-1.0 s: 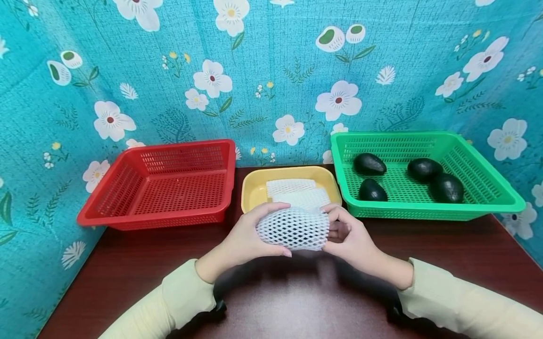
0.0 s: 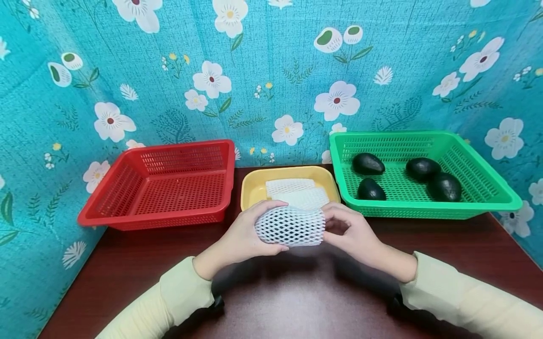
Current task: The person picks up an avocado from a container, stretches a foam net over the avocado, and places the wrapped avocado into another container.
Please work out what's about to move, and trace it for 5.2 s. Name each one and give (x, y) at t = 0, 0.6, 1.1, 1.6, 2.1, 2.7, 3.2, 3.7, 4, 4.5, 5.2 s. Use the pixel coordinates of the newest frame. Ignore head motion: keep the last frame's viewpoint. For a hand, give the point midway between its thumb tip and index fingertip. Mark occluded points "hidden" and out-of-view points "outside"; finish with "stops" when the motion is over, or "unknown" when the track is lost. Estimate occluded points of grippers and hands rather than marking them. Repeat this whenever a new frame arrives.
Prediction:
avocado wrapped in white foam net: (290, 226) (274, 217) (256, 209) (215, 182) (196, 168) (195, 174) (198, 180) (203, 187) (203, 188) (204, 191) (202, 193)
left hand: (291, 226) (282, 218) (266, 211) (227, 182) (203, 168) (196, 176) (202, 179) (208, 184) (210, 186) (209, 192) (208, 192)
right hand: (320, 230) (327, 220) (354, 192) (366, 179) (370, 178) (371, 182) (370, 185) (365, 186) stops

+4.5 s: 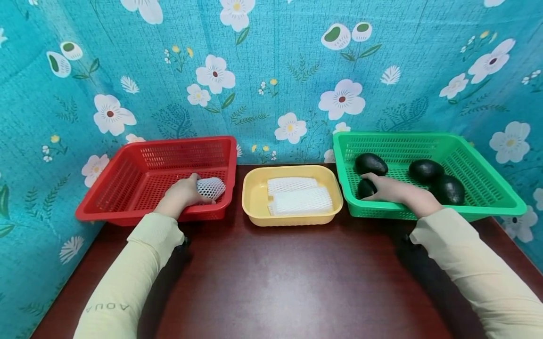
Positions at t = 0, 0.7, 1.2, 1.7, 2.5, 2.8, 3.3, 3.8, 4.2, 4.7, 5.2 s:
dark green avocado: (367, 188) (367, 188) (373, 179) (377, 171) (372, 181) (366, 189) (352, 210) (339, 221) (326, 228) (316, 250) (312, 266)
left hand: (210, 189) (210, 189) (208, 183) (206, 178) (213, 166) (221, 166) (241, 168) (266, 179) (280, 187) (289, 198) (293, 200)
right hand: (366, 187) (367, 186) (373, 177) (375, 169) (368, 178) (362, 186) (350, 207) (336, 220) (324, 229) (314, 253) (311, 268)

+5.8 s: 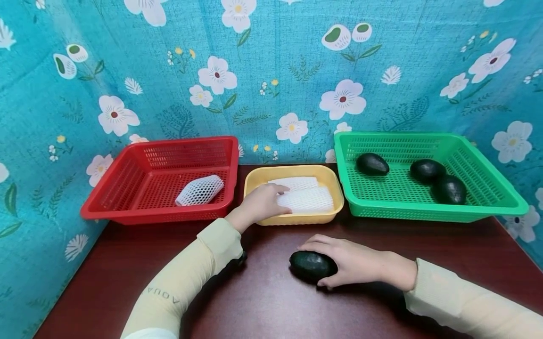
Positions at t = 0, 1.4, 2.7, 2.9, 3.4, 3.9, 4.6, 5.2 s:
white foam net sleeve: (304, 199) (295, 193) (288, 196) (289, 202) (290, 214) (289, 222) (285, 230) (284, 230)
left hand: (295, 201) (286, 192) (278, 200) (278, 205) (279, 218) (283, 228) (288, 229) (281, 225)
right hand: (312, 268) (312, 262) (331, 222) (334, 216) (324, 223) (319, 231) (309, 244) (318, 247)

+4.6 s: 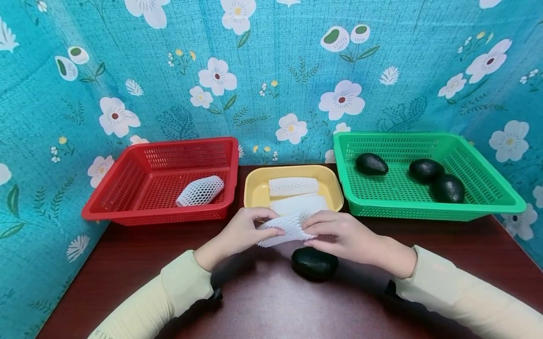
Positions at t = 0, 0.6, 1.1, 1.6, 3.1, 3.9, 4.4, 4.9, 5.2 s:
white foam net sleeve: (285, 229) (285, 229) (286, 233) (291, 239) (285, 239) (283, 236) (281, 230) (277, 229) (271, 224)
right hand: (309, 243) (318, 245) (319, 241) (320, 239) (313, 246) (314, 242) (303, 242) (301, 237) (306, 230)

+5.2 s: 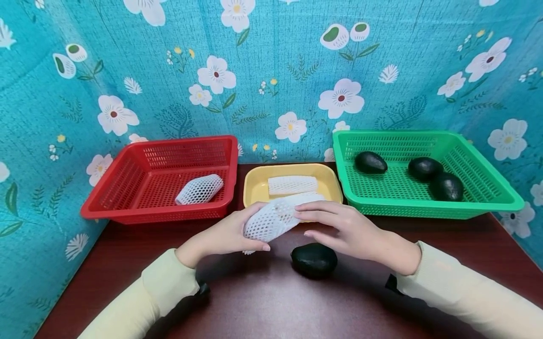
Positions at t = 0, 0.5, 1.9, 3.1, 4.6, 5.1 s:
dark green avocado: (314, 260) (314, 260) (317, 251) (315, 236) (304, 231) (303, 231)
white foam net sleeve: (271, 222) (262, 218) (264, 235) (270, 235) (285, 232) (286, 232)
left hand: (277, 228) (268, 224) (267, 239) (275, 240) (289, 236) (292, 234)
right hand: (305, 228) (310, 237) (320, 251) (318, 236) (313, 232) (314, 232)

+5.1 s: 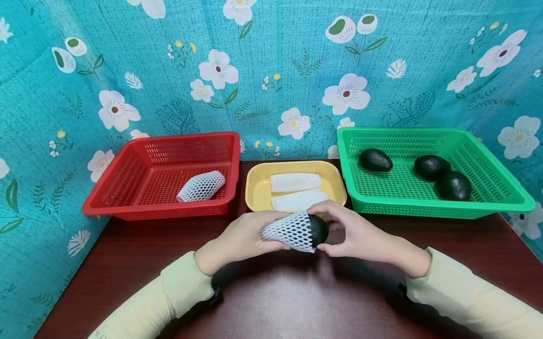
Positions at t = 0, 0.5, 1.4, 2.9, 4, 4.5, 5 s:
dark green avocado: (305, 231) (302, 232) (296, 232) (293, 227) (293, 231) (293, 232) (300, 240)
white foam net sleeve: (288, 232) (291, 233) (294, 232) (297, 227) (296, 231) (296, 232) (305, 240)
left hand: (294, 233) (298, 235) (295, 235) (299, 226) (299, 232) (298, 233) (306, 241)
right hand: (317, 231) (317, 234) (316, 231) (324, 226) (319, 227) (334, 217) (362, 196)

